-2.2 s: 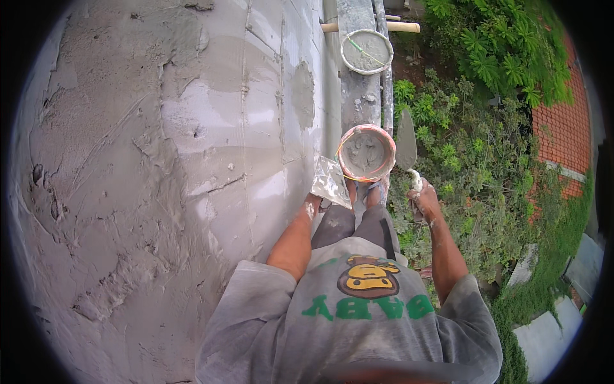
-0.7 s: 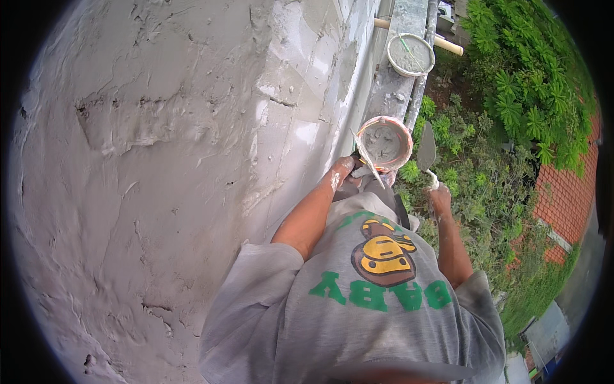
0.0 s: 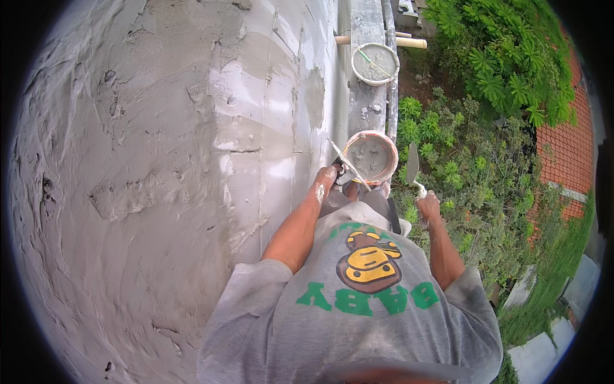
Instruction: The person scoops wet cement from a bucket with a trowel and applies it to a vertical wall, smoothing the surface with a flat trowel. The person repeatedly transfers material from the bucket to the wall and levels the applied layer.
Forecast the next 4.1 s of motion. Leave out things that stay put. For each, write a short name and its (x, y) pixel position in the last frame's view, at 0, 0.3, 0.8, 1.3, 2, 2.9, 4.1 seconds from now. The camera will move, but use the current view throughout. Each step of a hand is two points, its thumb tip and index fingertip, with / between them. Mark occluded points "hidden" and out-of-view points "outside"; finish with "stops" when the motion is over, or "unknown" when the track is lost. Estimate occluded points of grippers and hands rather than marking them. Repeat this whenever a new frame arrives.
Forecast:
pointed masonry trowel: (413, 177) (381, 187) (305, 173) (301, 173) (311, 148) (309, 175) (325, 186)
flat rectangular trowel with black handle: (347, 165) (342, 173) (317, 131) (318, 119) stops
left hand: (338, 165)/(342, 170) (334, 174)/(330, 177) (314, 125)/(303, 117) (315, 121)/(305, 113) (314, 122)/(304, 114) (315, 123)/(306, 113) (317, 120)/(311, 113)
right hand: (418, 199)/(426, 196) (384, 209)/(391, 207) (304, 202)/(316, 195) (300, 199)/(310, 193) (308, 179)/(321, 177) (308, 191)/(310, 196) (324, 204)/(325, 209)

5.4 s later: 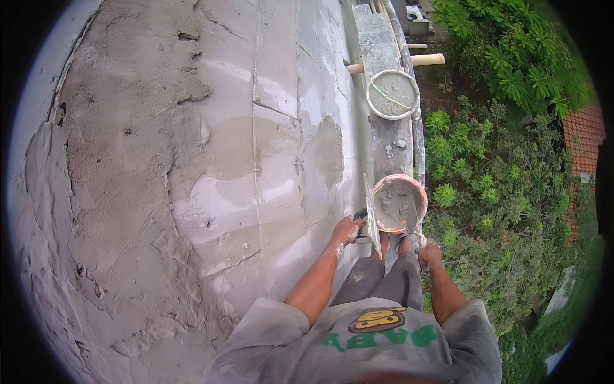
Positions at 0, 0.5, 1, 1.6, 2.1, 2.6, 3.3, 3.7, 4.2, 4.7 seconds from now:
pointed masonry trowel: (413, 224) (436, 215) (439, 220) (453, 212) (445, 208) (442, 231) (410, 186) (413, 207) (402, 208) (411, 215)
flat rectangular trowel with black handle: (370, 217) (368, 217) (360, 217) (362, 213) (362, 218) (369, 229) (374, 213) (370, 210) (372, 206) (378, 163)
left hand: (362, 222)/(359, 227) (357, 216)/(362, 220) (352, 217)/(358, 212) (356, 205)/(365, 212) (355, 212)/(362, 214) (359, 233)/(364, 230) (371, 223)/(369, 214) (368, 220)/(365, 213) (369, 215)/(366, 210) (372, 172)/(365, 170)
right hand: (419, 250)/(427, 245) (443, 239)/(447, 238) (444, 248)/(450, 243) (450, 246)/(458, 242) (453, 236)/(460, 231) (458, 250)/(465, 243) (428, 192)/(429, 185) (432, 212)/(432, 206) (417, 212)/(419, 205) (421, 231)/(428, 227)

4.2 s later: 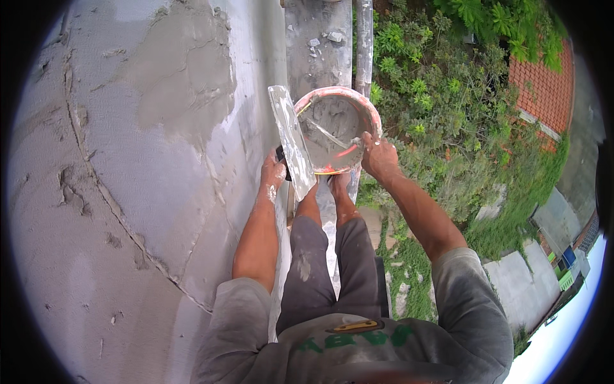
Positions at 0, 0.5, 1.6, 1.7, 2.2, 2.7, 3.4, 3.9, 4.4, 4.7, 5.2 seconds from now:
orange cement bucket with yellow handle: (336, 131) (336, 131) (336, 131) (336, 131) (333, 132) (343, 122) (350, 119) (351, 121) (331, 121) (328, 122) (327, 114)
pointed masonry trowel: (341, 144) (353, 151) (346, 164) (346, 164) (356, 162) (364, 156) (340, 133) (354, 163) (357, 153) stops
flat rectangular trowel with black handle: (292, 143) (303, 76) outside stops
left hand: (288, 157)/(283, 146) (290, 91)/(277, 87) outside (307, 25)/(279, 12) (298, 149)/(292, 146) (309, 124)/(302, 123) (324, 110)/(316, 121) (307, 112)/(306, 117) (275, 136)/(273, 136) (320, 156)/(316, 155) (305, 140)/(304, 143)
right hand: (367, 152)/(368, 139) (372, 177)/(380, 170) (359, 201)/(369, 189) (360, 200)/(370, 187) (378, 191)/(384, 179) (386, 185)/(392, 173) (367, 141)/(368, 136) (363, 186)/(366, 170) (369, 179)/(375, 168) stops

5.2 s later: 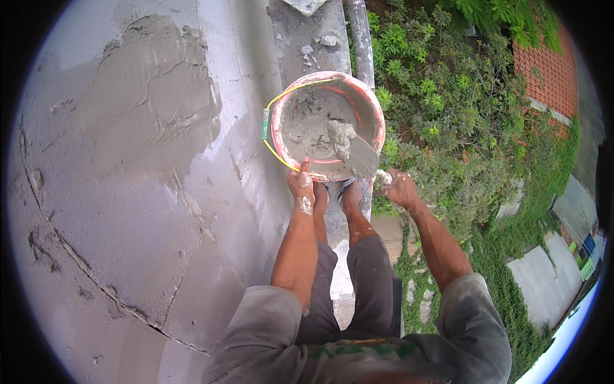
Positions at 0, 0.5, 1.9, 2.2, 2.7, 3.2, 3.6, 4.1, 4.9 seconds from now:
orange cement bucket with yellow handle: (327, 126) (331, 122) (308, 181) (296, 212) (292, 218) (272, 236) (304, 218) (309, 242) (302, 235)
left hand: (307, 157)/(307, 159) (308, 150)/(303, 152) (254, 225)/(245, 219) (269, 247)/(260, 237) (256, 249)/(250, 241) (245, 263)/(245, 256) (255, 256)/(250, 248) (242, 271)/(239, 258) (255, 271)/(249, 260)
right hand: (381, 190)/(387, 179) (382, 204)/(390, 191) unknown

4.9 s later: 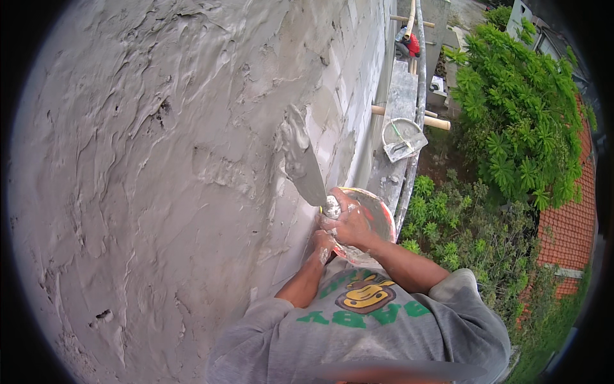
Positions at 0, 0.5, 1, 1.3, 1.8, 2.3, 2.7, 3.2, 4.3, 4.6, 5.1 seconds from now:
orange cement bucket with yellow handle: (366, 223) (355, 233) (362, 224) (353, 229) (359, 226) (362, 223) (355, 228) (360, 222) (354, 230) (364, 220) (360, 230)
pointed masonry trowel: (310, 180) (300, 128) (340, 112) (318, 123) (284, 202) (336, 107) (312, 97) (340, 95) (316, 124) (288, 158) (327, 160)
left hand: (334, 235)/(330, 234) (334, 238)/(331, 238) (339, 235)/(336, 236) (332, 243)/(328, 244) (335, 241)/(331, 241) (340, 233)/(335, 234) (333, 240)/(330, 241) (336, 235)/(332, 238) (338, 242)/(334, 246) stops
right hand: (320, 222)/(325, 198) (306, 174)/(323, 153) (342, 147)/(348, 134) (322, 156)/(325, 142) (302, 236)/(307, 220) (334, 143)/(339, 135) (312, 139)/(325, 130) (342, 127)/(349, 115) (319, 161)/(323, 146) (301, 196)/(307, 184) (327, 209)/(332, 194)

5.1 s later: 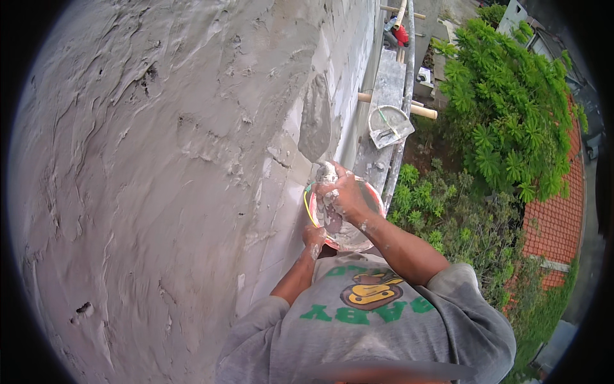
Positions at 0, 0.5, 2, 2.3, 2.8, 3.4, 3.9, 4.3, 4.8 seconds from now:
orange cement bucket with yellow handle: (346, 215) (347, 211) (346, 211) (345, 213) (349, 201) (349, 213) stops
pointed masonry trowel: (316, 141) (281, 113) (252, 184) (312, 126) (231, 135) (386, 211) (361, 184) (364, 182) (375, 219)
right hand: (315, 191)/(320, 177) (277, 161)/(295, 147) (283, 230)/(282, 208) (317, 186)/(316, 163) (262, 199)/(273, 169) (411, 220)/(414, 211) (383, 180)/(381, 173) (380, 177)/(380, 175) (393, 209)/(393, 206)

